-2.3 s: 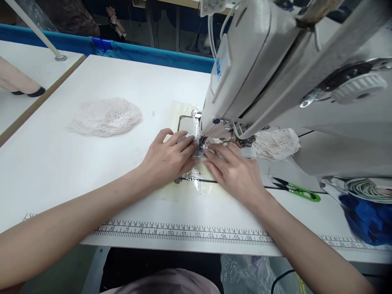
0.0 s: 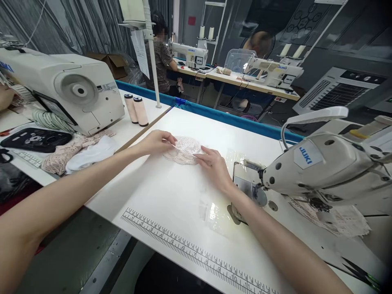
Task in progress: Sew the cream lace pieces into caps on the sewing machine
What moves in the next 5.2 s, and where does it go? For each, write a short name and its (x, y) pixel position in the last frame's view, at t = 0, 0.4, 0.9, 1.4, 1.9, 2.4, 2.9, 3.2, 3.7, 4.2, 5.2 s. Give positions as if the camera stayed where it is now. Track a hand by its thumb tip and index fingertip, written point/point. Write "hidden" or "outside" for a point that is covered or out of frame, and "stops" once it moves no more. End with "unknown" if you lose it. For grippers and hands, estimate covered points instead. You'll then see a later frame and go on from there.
cream lace piece: (339, 219) (339, 219) (339, 219) (339, 219) (339, 219) (322, 207) (257, 229) (257, 245) (262, 241) stops
left hand: (177, 146)/(175, 145) (173, 150)/(171, 150) (171, 153)/(169, 155) (178, 167)/(184, 154) (185, 184)/(197, 165) (265, 241)/(283, 232) (256, 222)/(242, 217) (263, 222)/(254, 219) (258, 209)/(253, 209) (253, 210)/(250, 213) (252, 211)/(253, 215)
right hand: (198, 158)/(192, 153) (196, 159)/(190, 154) (196, 158)/(189, 155) (195, 167)/(197, 152) (258, 232)/(245, 213) (344, 214)/(343, 214) (248, 255)/(247, 259) (265, 227)/(262, 218) (271, 220)/(267, 216) (274, 221)/(269, 217) (273, 225)/(267, 222)

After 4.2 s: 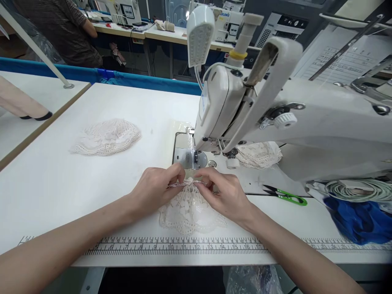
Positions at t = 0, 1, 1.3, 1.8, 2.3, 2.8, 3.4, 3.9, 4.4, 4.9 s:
cream lace piece: (190, 206) (187, 208) (187, 210) (188, 221) (195, 201) (202, 194) (202, 184) (202, 184) (202, 182) (201, 175)
left hand: (182, 179)/(178, 182) (181, 180)/(180, 184) (184, 181)/(179, 185) (186, 197)/(199, 200) (190, 185)/(187, 174) (198, 195)/(200, 178) (201, 189)/(201, 169) (200, 188)/(201, 168) (200, 185)/(201, 166) (198, 188)/(197, 173)
right hand: (199, 182)/(195, 179) (199, 186)/(192, 185) (197, 187)/(190, 185) (201, 216)/(202, 220) (198, 176)/(193, 177) (204, 172)/(203, 167) (201, 172)/(202, 159) (202, 171)/(202, 159) (202, 170)/(203, 159) (208, 192)/(207, 182)

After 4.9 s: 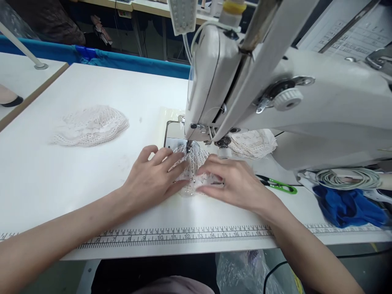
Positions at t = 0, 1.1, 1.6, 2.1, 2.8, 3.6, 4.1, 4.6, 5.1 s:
cream lace piece: (192, 166) (192, 159) (191, 163) (191, 160) (189, 150) (193, 152) (190, 154) (188, 154) (186, 148)
left hand: (189, 179)/(188, 164) (191, 166)/(169, 176) (181, 181)/(191, 175) (181, 179)/(191, 173) (183, 164)/(193, 158) (191, 153)/(188, 159) (186, 174)/(192, 166) (186, 175)/(191, 162) (185, 170)/(189, 157)
right hand: (199, 183)/(199, 173) (200, 163)/(195, 163) (198, 178)/(194, 182) (199, 174)/(193, 179) (198, 160)/(191, 159) (199, 152)/(193, 155) (197, 167)/(192, 167) (197, 166)/(192, 165) (195, 162)/(192, 158)

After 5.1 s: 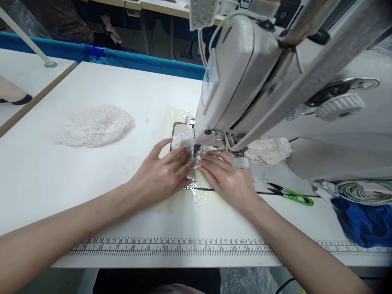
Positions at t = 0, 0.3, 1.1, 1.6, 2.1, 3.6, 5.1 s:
cream lace piece: (193, 153) (194, 152) (191, 145) (191, 141) (193, 164) (196, 165) (195, 162)
left hand: (192, 176)/(196, 162) (190, 178)/(196, 167) (193, 173)/(197, 160) (191, 168)/(192, 152) (185, 165)/(191, 163) (194, 184)/(197, 166) (187, 175)/(197, 168)
right hand: (202, 167)/(199, 163) (200, 175)/(199, 168) (201, 170)/(199, 160) (202, 168)/(200, 158) (202, 176)/(193, 175) (204, 173)/(200, 166) (204, 178)/(196, 173)

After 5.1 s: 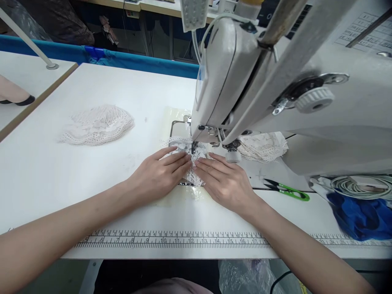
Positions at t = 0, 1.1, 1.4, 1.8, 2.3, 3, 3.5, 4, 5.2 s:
cream lace piece: (192, 158) (191, 148) (190, 146) (189, 145) (186, 135) (189, 180) (183, 204) (196, 197) (196, 201)
left hand: (185, 171)/(195, 165) (188, 178)/(194, 166) (190, 175)/(194, 161) (190, 174)/(193, 161) (190, 166)/(192, 150) (187, 183)/(185, 178) (174, 168)/(169, 170) (187, 181)/(181, 182) (184, 176)/(186, 184)
right hand: (202, 174)/(194, 169) (201, 172)/(194, 167) (198, 170)/(195, 164) (198, 168)/(195, 161) (198, 167)/(196, 156) (200, 185)/(188, 188) (203, 188)/(190, 190) (204, 174)/(199, 176) (200, 180)/(197, 174)

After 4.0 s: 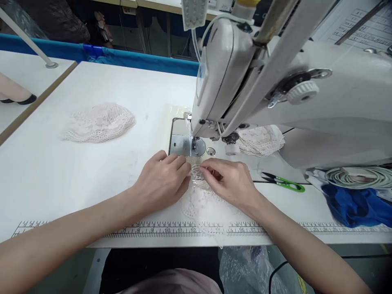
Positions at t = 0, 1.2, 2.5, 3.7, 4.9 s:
cream lace piece: (197, 189) (198, 192) (202, 198) (205, 183) (202, 169)
left hand: (188, 174)/(183, 176) (186, 169)/(188, 176) (191, 172)/(197, 173) (193, 177)/(194, 170) (195, 172)/(198, 160)
right hand: (204, 167)/(199, 169) (202, 173)/(198, 167) (204, 185)/(203, 188) (211, 157)/(200, 156) (203, 159)/(202, 150)

